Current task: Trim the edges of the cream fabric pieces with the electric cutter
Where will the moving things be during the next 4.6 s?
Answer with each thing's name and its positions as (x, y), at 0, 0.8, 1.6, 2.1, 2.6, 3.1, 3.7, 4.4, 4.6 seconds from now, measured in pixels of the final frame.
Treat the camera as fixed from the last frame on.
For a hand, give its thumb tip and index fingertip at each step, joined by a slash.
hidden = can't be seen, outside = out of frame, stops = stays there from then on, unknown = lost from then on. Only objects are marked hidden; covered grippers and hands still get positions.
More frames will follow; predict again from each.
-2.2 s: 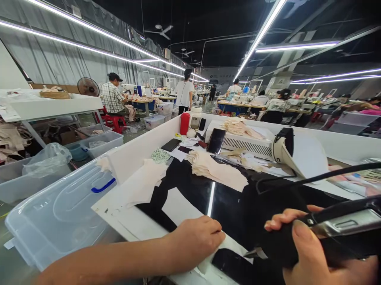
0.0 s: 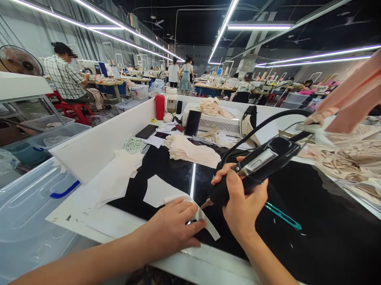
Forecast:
black handheld electric cutter: (256, 168) (260, 176) (251, 166) (248, 159) (294, 184) (283, 188) stops
cream fabric piece: (177, 200) (177, 204) (177, 202) (183, 209) (190, 205) (189, 205) (178, 209) (176, 205) (176, 204)
left hand: (200, 248)/(206, 223) (199, 249)/(199, 222) (198, 256)/(200, 223) (179, 212)/(186, 210) (186, 223)/(184, 218) (186, 222)/(184, 220) (200, 240)/(197, 249) (201, 233)/(202, 232) (202, 234)/(203, 229)
right hand: (225, 168)/(237, 165) (225, 175)/(241, 168) (222, 167)/(235, 162) (223, 160)/(236, 155) (252, 183)/(263, 173) (246, 187)/(256, 177) stops

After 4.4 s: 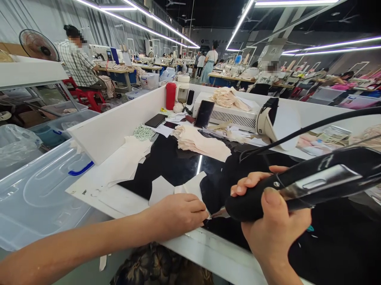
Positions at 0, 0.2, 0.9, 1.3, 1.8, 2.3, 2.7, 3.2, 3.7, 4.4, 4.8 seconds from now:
black handheld electric cutter: (307, 186) (305, 184) (295, 184) (287, 176) (286, 174) (286, 176) (285, 179) (284, 179) (280, 177) (276, 172) (284, 182)
cream fabric piece: (182, 192) (181, 192) (184, 192) (185, 191) (188, 194) (189, 200) (192, 197) (194, 197) (194, 199) (193, 203) (197, 226)
left hand: (205, 220)/(206, 219) (205, 222)/(206, 217) (204, 220)/(206, 217) (204, 225)/(208, 218) (205, 230)/(210, 222) (209, 247)/(213, 224) (208, 234)/(206, 216) (204, 230)/(204, 214) (200, 232)/(203, 217) (203, 245)/(207, 221) (206, 227)/(207, 214)
right hand: (260, 182)/(272, 171) (260, 182)/(271, 171) (260, 179)/(273, 169) (254, 173)/(268, 163) (253, 169)/(268, 160) (250, 173)/(266, 164) (250, 174)/(265, 166) (251, 175)/(265, 166) (248, 173)/(263, 164) (242, 167)/(259, 161) (250, 177)/(264, 168)

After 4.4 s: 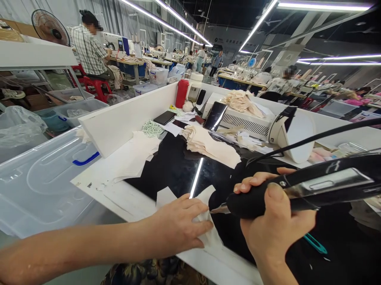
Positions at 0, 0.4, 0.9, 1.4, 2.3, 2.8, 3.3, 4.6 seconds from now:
black handheld electric cutter: (304, 188) (313, 200) (322, 199) (320, 196) (306, 183) (297, 177) (291, 172) (345, 176)
cream fabric piece: (198, 205) (201, 229) (195, 224) (193, 225) (195, 227) (194, 227) (194, 227) (189, 231)
left hand: (206, 249)/(211, 226) (211, 232)/(212, 219) (202, 208)/(206, 205) (192, 225)/(204, 212) (193, 229)/(206, 214) (194, 229)/(206, 213) (195, 229)/(206, 214) (213, 226)/(212, 224)
right hand: (264, 177)/(281, 173) (272, 189)/(287, 181) (269, 188)/(281, 180) (265, 187)/(280, 180) (262, 175)/(272, 172) (257, 169)/(267, 170) (255, 166)/(266, 166) (273, 195)/(276, 184)

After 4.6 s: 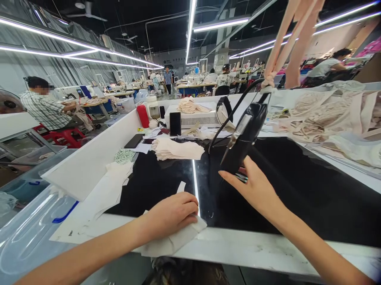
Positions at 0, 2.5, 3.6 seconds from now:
cream fabric piece: (179, 234) (178, 242) (175, 244)
left hand: (198, 218)/(197, 217) (201, 227)/(202, 224) (197, 227)/(200, 227)
right hand: (222, 170)/(227, 160) (214, 229)/(204, 217) (208, 227)/(200, 221)

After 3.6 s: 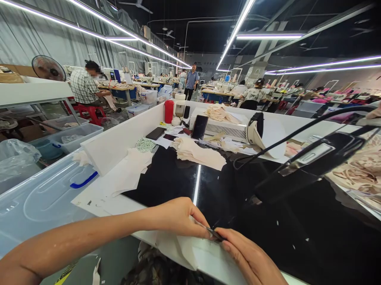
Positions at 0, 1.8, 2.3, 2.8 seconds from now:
cream fabric piece: (185, 247) (196, 226) (193, 212) (192, 179)
teal thread snips: (217, 235) hidden (280, 219) hidden
left hand: (213, 239)/(213, 239) (216, 229)/(218, 225) (207, 201)/(206, 202) (191, 154)/(187, 157)

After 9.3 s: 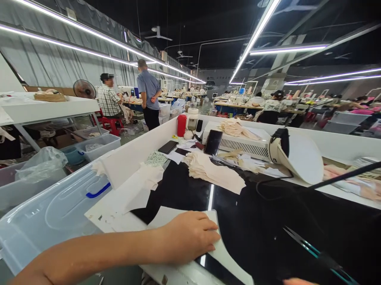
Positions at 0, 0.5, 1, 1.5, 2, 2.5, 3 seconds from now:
black handheld electric cutter: hidden hidden (333, 198) (293, 186) (297, 185) (294, 188) (294, 187)
cream fabric piece: (199, 234) (192, 232) (195, 236) (192, 239) (191, 236) (190, 232) (189, 232)
left hand: (215, 249)/(212, 243) (234, 269)/(226, 259) (234, 253)/(227, 254) (233, 255)/(231, 259) (233, 255)/(232, 258) (238, 254)/(239, 244) (233, 256)/(234, 246)

